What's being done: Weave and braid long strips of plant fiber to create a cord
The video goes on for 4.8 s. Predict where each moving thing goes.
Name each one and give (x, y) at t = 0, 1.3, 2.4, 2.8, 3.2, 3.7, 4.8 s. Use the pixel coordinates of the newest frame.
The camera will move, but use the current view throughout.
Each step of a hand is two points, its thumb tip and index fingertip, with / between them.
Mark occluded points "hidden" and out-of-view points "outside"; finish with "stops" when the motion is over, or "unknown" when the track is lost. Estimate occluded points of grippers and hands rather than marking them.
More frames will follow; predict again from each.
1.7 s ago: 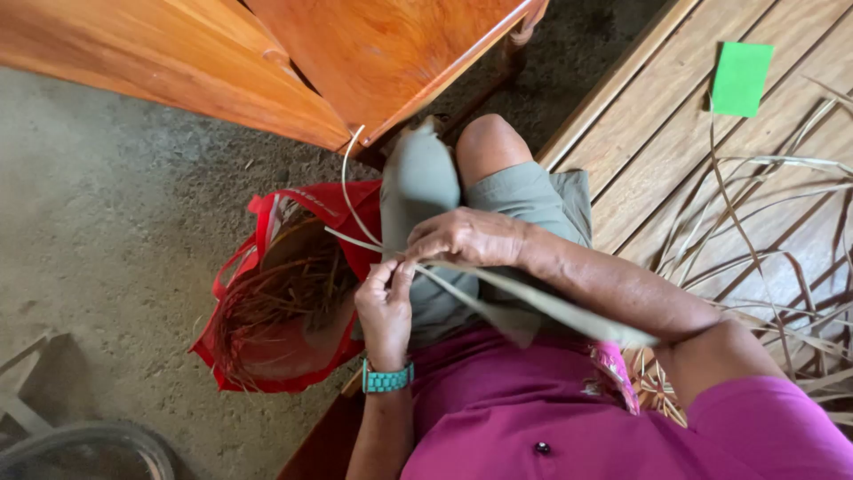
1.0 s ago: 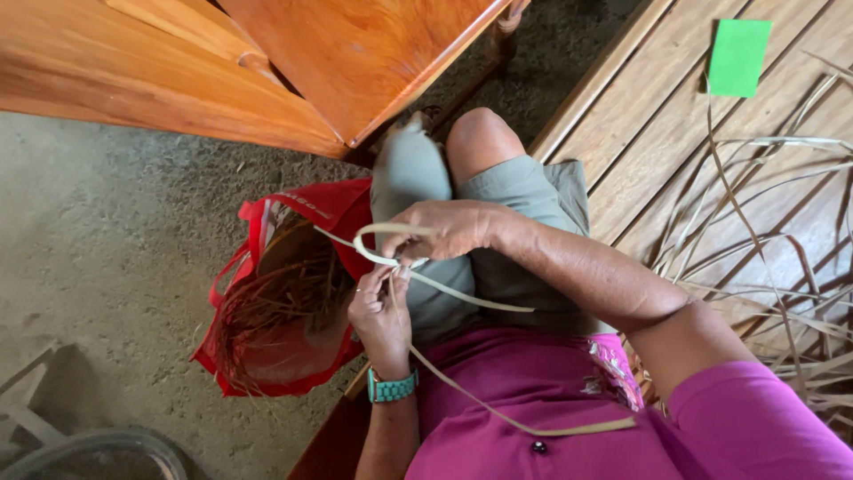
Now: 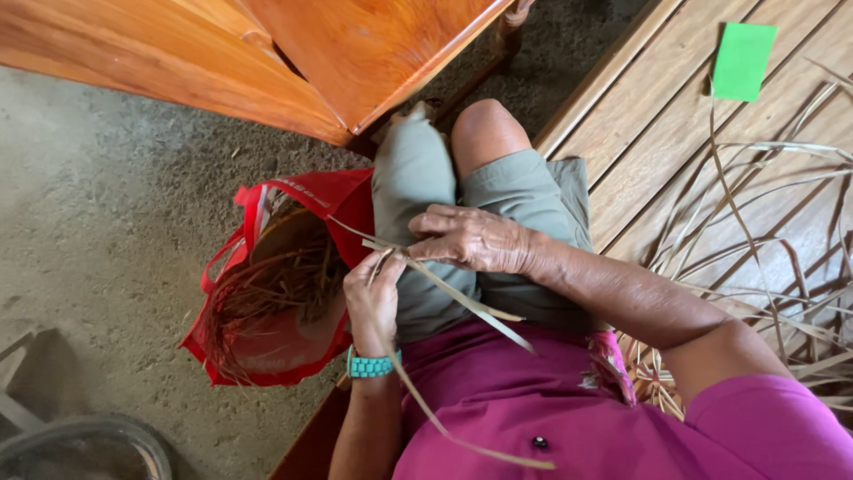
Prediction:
braided cord of pale plant fiber strips: (399, 252) (415, 238) (413, 239) (405, 240) (409, 239) (394, 232) (406, 243)
left hand: (405, 256)/(404, 253) (424, 250)/(417, 246) (405, 248)/(405, 245) (403, 245)/(406, 243) (403, 244)/(408, 241) (405, 251)/(409, 242) (405, 240)/(405, 243)
right hand: (424, 256)/(406, 256) (419, 237)/(417, 235) (424, 241)/(417, 222) (420, 251)/(406, 248) (419, 256)/(408, 256) (403, 240)/(399, 236) (420, 256)/(408, 256)

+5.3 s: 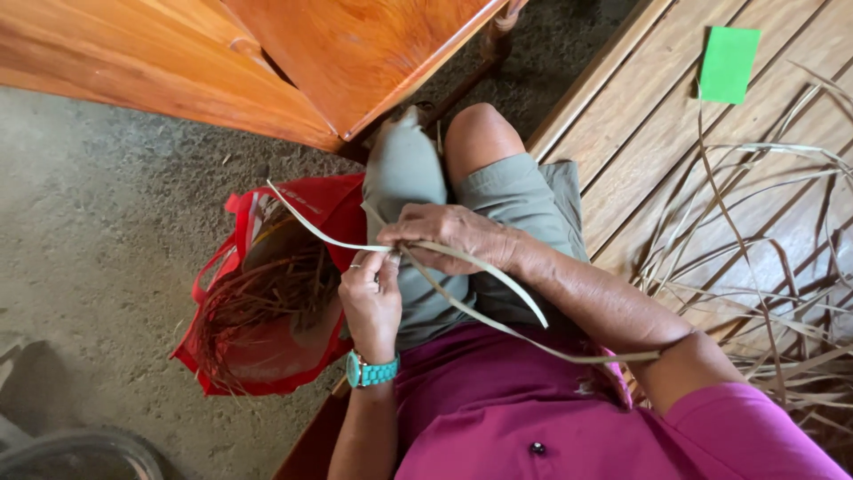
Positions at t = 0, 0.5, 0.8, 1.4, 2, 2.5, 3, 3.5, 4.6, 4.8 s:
braided cord of pale plant fiber strips: (397, 251) (407, 251) (406, 256) (401, 253) (387, 231) stops
left hand: (395, 256)/(399, 243) (389, 259)/(396, 246) (400, 253)/(400, 247) (401, 262)/(397, 250) (379, 240)/(378, 233) (389, 236)/(382, 224) (395, 238)/(387, 234) (390, 236)/(388, 231) (383, 238)/(387, 237) (379, 240)/(387, 235)
right hand: (405, 250)/(377, 237) (439, 282)/(408, 269) (435, 292)/(407, 275) (398, 246)/(394, 245) (401, 234)/(393, 228) (398, 224)/(385, 215) (395, 221)/(387, 222) (390, 222)/(388, 223) (393, 245)/(381, 239) (395, 247)/(385, 244)

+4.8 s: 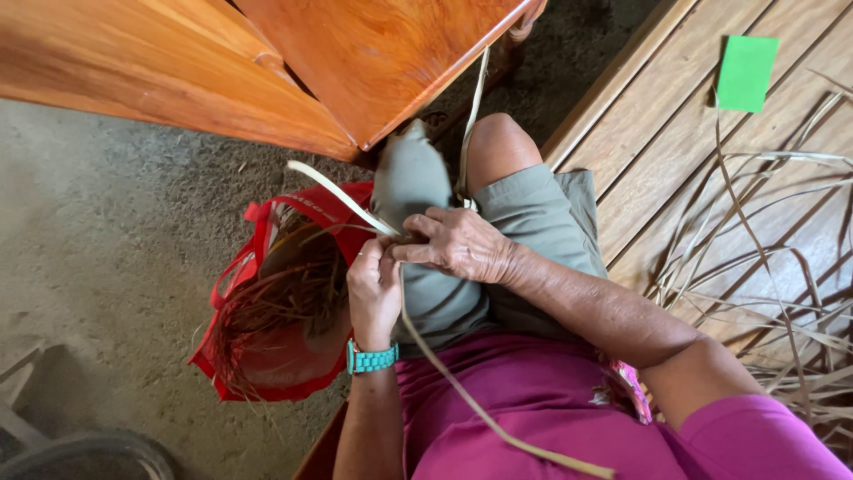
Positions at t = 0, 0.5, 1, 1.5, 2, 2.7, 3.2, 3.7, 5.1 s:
braided cord of pale plant fiber strips: (396, 239) (406, 245) (400, 249) (409, 249) (411, 243) (409, 245) (418, 247) (415, 245) (403, 238)
left hand: (394, 248)/(402, 243) (405, 252)/(402, 253) (400, 255)/(400, 251) (404, 252)/(400, 255) (400, 252)/(399, 247) (415, 255)/(409, 250) stops
right hand: (410, 256)/(400, 252) (394, 225)/(386, 225) (409, 248)/(402, 255) (425, 242)/(418, 233) (432, 241)/(429, 239) (410, 246)/(409, 243) (419, 236)/(412, 242) (415, 233)/(412, 241) (412, 233)/(412, 238)

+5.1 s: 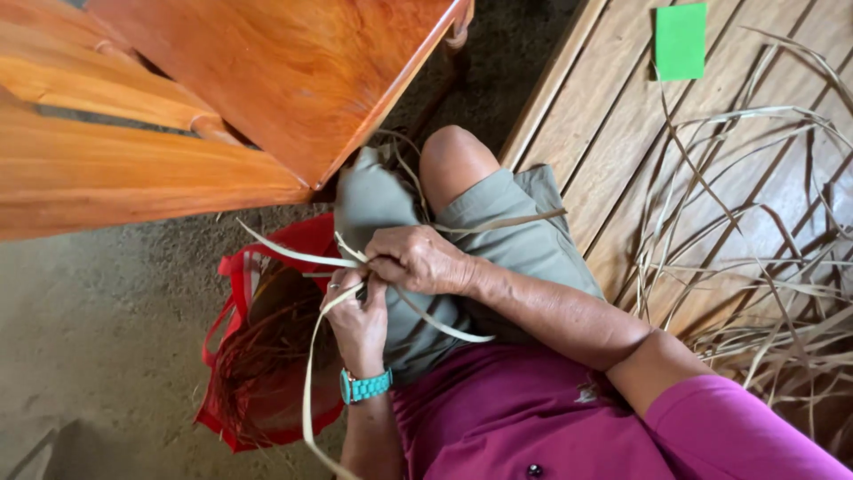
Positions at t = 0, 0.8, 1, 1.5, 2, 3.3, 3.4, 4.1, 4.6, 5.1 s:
braided cord of pale plant fiber strips: (367, 265) (374, 265) (377, 271) (367, 275) (364, 274) (367, 277) (368, 278) (374, 285) stops
left hand: (382, 273)/(378, 273) (380, 272)/(377, 267) (379, 282)/(371, 272) (366, 280)/(359, 280) (371, 277)/(364, 274) (378, 289)/(374, 276) (374, 289)/(374, 275) (380, 292)/(380, 280) (381, 284)/(378, 281) (377, 284)/(372, 281)
right hand: (370, 263)/(372, 266) (384, 271)/(372, 268) (384, 274)/(376, 256) (374, 275)/(368, 269) (367, 281)/(359, 269) (362, 273)/(352, 274) (370, 275)/(354, 272) (388, 298)/(378, 297) (376, 294)/(361, 288) (369, 276)/(352, 285)

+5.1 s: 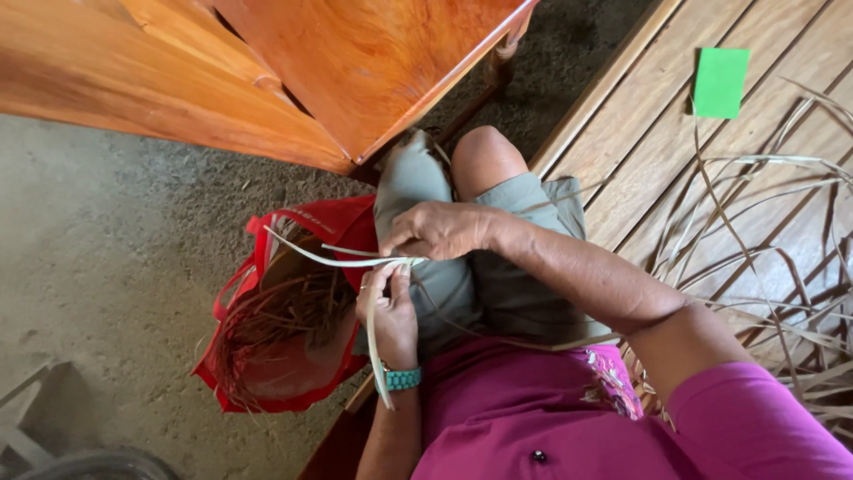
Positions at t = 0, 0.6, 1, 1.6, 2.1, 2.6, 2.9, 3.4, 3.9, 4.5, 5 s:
left hand: (405, 266)/(400, 262) (409, 263)/(403, 261) (410, 265)/(403, 267) (407, 257)/(403, 253) (408, 260)/(400, 255) (411, 259)/(406, 258) (405, 263)/(398, 261) (392, 249)/(396, 261) (389, 264)/(390, 263) (405, 268)/(400, 263) (401, 269)/(398, 269)
right hand: (401, 255)/(383, 262) (401, 256)/(396, 262) (396, 254)/(398, 259) (427, 246)/(425, 241) (426, 246)/(435, 248) (404, 252)/(414, 251) (406, 250)/(407, 252) (415, 254)/(403, 251) (406, 263)/(399, 254) (401, 256)/(393, 251) (406, 266)/(400, 267)

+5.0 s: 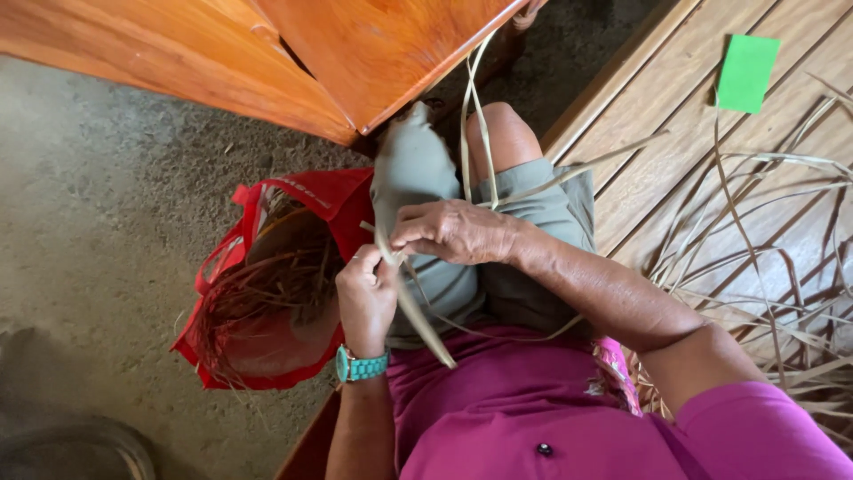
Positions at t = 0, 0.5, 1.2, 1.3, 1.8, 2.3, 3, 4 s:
right hand: (404, 252)/(398, 253) (410, 243)/(397, 245) (395, 243)/(401, 247) (394, 249)/(404, 255) (395, 242)/(398, 246) (402, 239)/(395, 241) (385, 240)/(394, 243) (409, 251)/(400, 234)

